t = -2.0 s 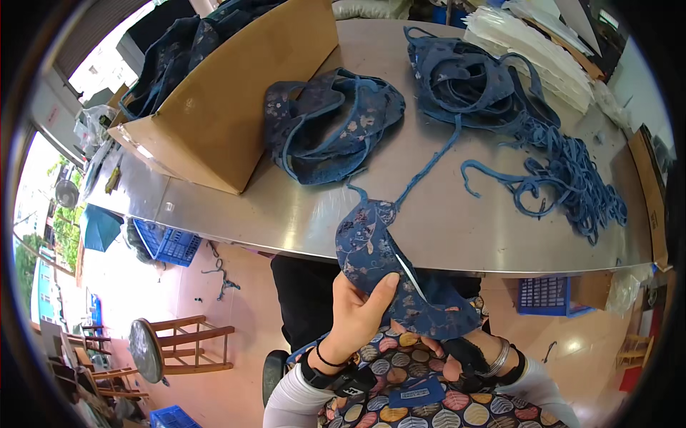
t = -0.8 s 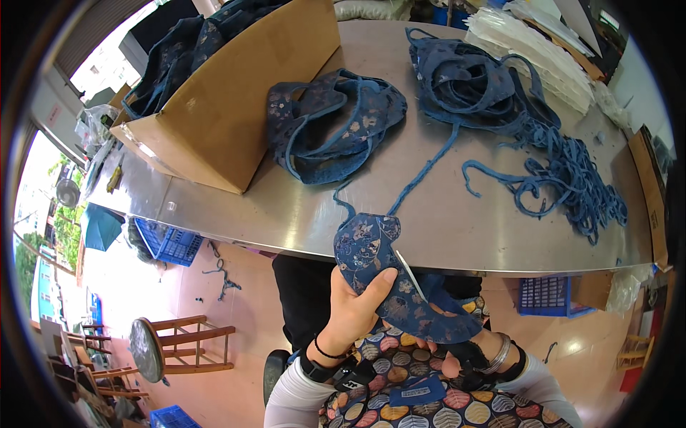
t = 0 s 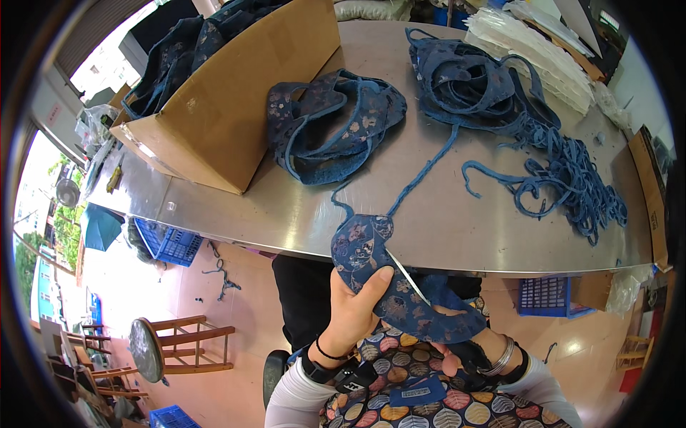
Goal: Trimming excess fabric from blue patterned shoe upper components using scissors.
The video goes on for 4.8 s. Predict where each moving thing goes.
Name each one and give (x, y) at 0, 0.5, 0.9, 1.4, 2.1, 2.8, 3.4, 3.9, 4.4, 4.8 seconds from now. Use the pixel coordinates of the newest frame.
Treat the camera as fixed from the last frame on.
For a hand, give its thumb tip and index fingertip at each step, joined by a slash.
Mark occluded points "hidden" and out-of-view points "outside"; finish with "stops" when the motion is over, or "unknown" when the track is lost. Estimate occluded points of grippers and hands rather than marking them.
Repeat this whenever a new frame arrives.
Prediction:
black-handled scissors: (422, 297) (423, 294) (417, 296) (413, 298) (435, 338) (406, 315) (404, 311) (418, 304) (412, 312) (413, 310)
blue floral shoe upper: (392, 280) (390, 279) (384, 283) (381, 286) (360, 284) (360, 298) stops
left hand: (389, 268)/(389, 253) (389, 272)/(384, 243) (362, 263)/(367, 247) (367, 263)/(372, 251) (345, 263)/(351, 251) (359, 284)/(370, 269) (364, 277)/(374, 277) (362, 283)/(366, 273) (369, 284)/(373, 276) (367, 286)/(365, 276)
right hand: (441, 322)/(411, 301) (445, 350)/(416, 331) (434, 364)/(413, 336) (416, 360)/(406, 332) (450, 344)/(449, 345) (412, 382)/(392, 327) (398, 375)/(398, 317) (434, 367)/(408, 320) (416, 375)/(410, 323) (419, 350)/(407, 328)

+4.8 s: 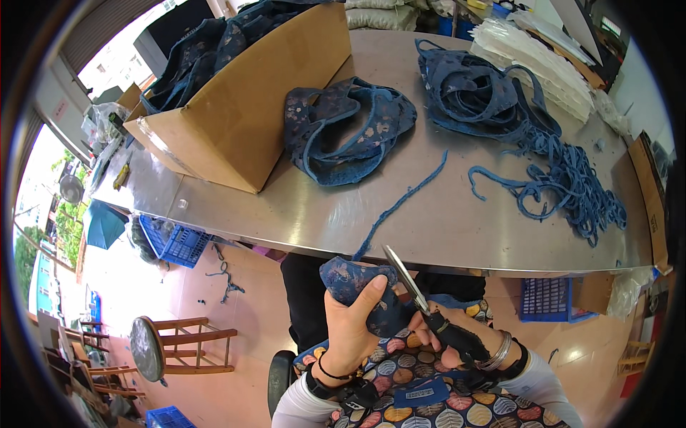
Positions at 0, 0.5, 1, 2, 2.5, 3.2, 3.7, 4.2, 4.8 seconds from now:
black-handled scissors: (422, 306) (418, 308) (427, 319) (430, 319) (426, 316) (359, 284) (549, 212) (598, 147) (565, 138)
blue floral shoe upper: (375, 296) (371, 297) (363, 294) (361, 294) (358, 293) (320, 370) (286, 380) (342, 358) (456, 180)
long blue fabric strip: (401, 200) (401, 200) (401, 200) (401, 200) (401, 200) (400, 210) (460, 233) (518, 187) (498, 179)
left hand: (381, 280)/(378, 272) (380, 280)/(375, 273) (380, 300)/(357, 247) (382, 306)/(362, 238) (377, 302)/(357, 234) (253, 420)/outside (199, 417)/(211, 411) outside/(350, 425) (446, 148)/(451, 112)
right hand: (428, 343)/(416, 325) (424, 358)/(413, 327) (430, 344)/(422, 335) (441, 320)/(435, 340) (438, 364)/(441, 331) (354, 315)/(339, 319) (521, 233)/(519, 231) (593, 156)/(574, 160) (546, 193)/(542, 173)

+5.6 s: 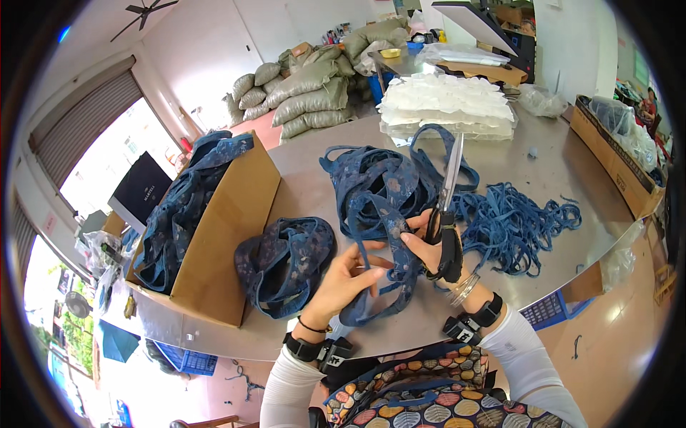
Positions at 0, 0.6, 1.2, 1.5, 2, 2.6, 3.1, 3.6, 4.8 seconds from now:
black-handled scissors: (444, 205) (474, 202) (451, 209) (447, 211) (440, 213) (405, 255) (406, 341) (406, 350) (409, 355)
blue floral shoe upper: (384, 257) (365, 180) stops
blue floral shoe upper: (289, 264) (289, 264) (290, 257) (290, 260) (287, 262) (311, 284) (312, 302) (357, 358) (373, 360)
left hand: (381, 271)/(380, 245) (325, 153)/(305, 145) (308, 281)/(291, 277) (296, 267)/(288, 273) (264, 256)/(274, 255) (315, 299)/(329, 287) (282, 301)/(298, 301) (319, 352)/(317, 352) (329, 351)/(333, 349)
right hand: (404, 237)/(413, 223) (444, 207)/(444, 207) (419, 228)/(424, 225) (420, 229)/(425, 224) (413, 234)/(417, 231) (393, 292)/(393, 284) (425, 359)/(408, 361) (416, 373)/(399, 360) (389, 365)/(372, 356)

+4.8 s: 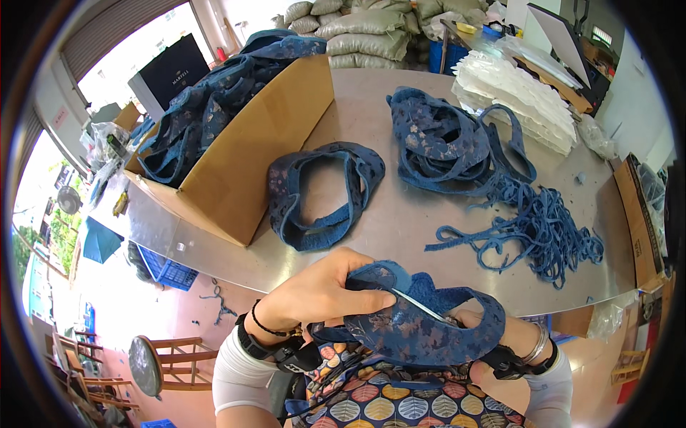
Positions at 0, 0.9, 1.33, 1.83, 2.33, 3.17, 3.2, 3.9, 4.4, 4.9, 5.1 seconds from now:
black-handled scissors: (450, 323) (440, 312) (435, 313) (439, 305) (432, 299) (432, 297) (432, 297) (434, 299) (434, 305) stops
blue floral shoe upper: (423, 321) (412, 315) (428, 323) (440, 314) (445, 293) (440, 293) (440, 293) (422, 305) (419, 312) (423, 315) (426, 318)
left hand: (388, 303)/(387, 301) (382, 286)/(393, 289) (404, 301)/(415, 304) (411, 297)/(409, 303) (417, 289)/(419, 309) (419, 293)/(425, 311) (419, 293)/(427, 311) (404, 297)/(392, 315) (398, 302)/(377, 313) (405, 308)/(383, 318) (408, 309)/(384, 319)
right hand: (427, 330)/(408, 317) (425, 340)/(404, 324) (431, 355)/(411, 319) (438, 362)/(409, 325) (468, 377)/(432, 345) (471, 376)/(434, 343) (471, 376)/(434, 342) (465, 373)/(438, 330) (434, 317)/(409, 302) (427, 334)/(413, 317) (439, 333)/(427, 318)

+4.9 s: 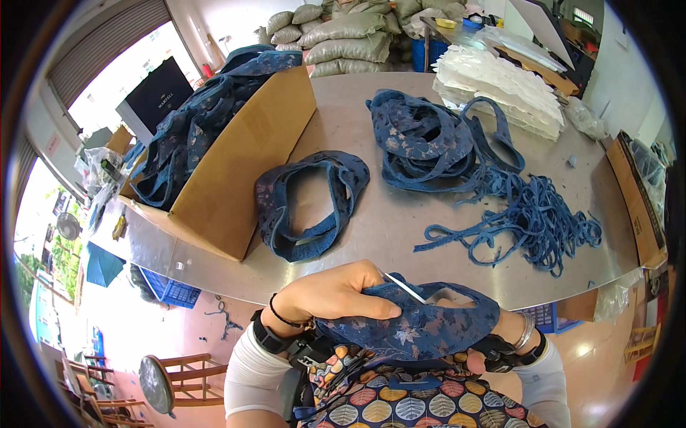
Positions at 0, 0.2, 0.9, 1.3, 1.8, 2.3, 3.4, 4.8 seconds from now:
black-handled scissors: (435, 309) (438, 309) (446, 312) (435, 310) (432, 311) (435, 311) (440, 321) (421, 296)
blue floral shoe upper: (418, 320) (421, 322) (420, 325) (423, 326) (420, 327) (423, 326) (377, 270) (347, 264)
left hand: (399, 313)/(377, 323) (401, 314)/(378, 324) (402, 305)/(365, 321) (407, 301)/(377, 320) (405, 301)/(376, 319) (404, 301)/(378, 322) (340, 249)/(329, 249) (367, 277)/(347, 216)
right hand: (427, 338)/(412, 321) (440, 336)/(427, 321) (456, 373)/(420, 322) (458, 370)/(422, 317) (446, 374)/(417, 322) (447, 378)/(422, 329) (455, 367)/(453, 335) (412, 345)/(403, 320)

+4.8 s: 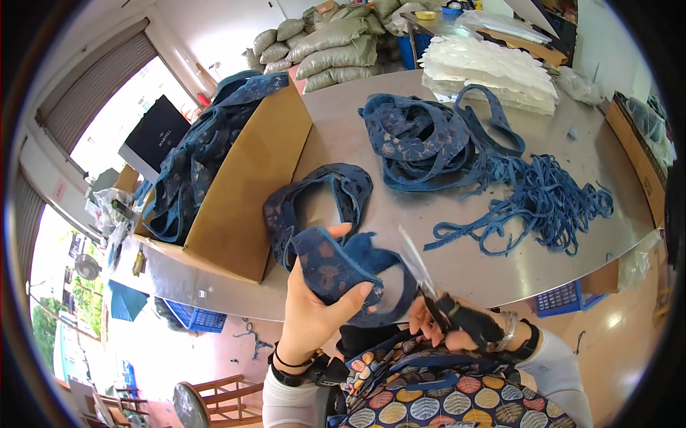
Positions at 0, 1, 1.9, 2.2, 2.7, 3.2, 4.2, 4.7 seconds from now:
black-handled scissors: (432, 296) (432, 319) (433, 316) (429, 310) (426, 307) (426, 309) (434, 304) (436, 306)
blue floral shoe upper: (352, 276) (367, 275) (364, 273) (382, 271) (377, 275) (381, 280) (399, 282) (400, 280)
left hand: (372, 286)/(345, 230) (387, 289)/(359, 228) (368, 279)/(349, 227) (389, 285)/(363, 235) (390, 284)/(360, 238) (377, 276)/(361, 232) (395, 285)/(384, 243) (385, 262)/(374, 218)
right hand: (428, 344)/(417, 321) (443, 373)/(424, 338) (444, 373)/(443, 338) (446, 367)/(422, 329) (445, 368)/(431, 333) (445, 369)/(432, 334) (458, 370)/(436, 335) (466, 362)/(429, 332)

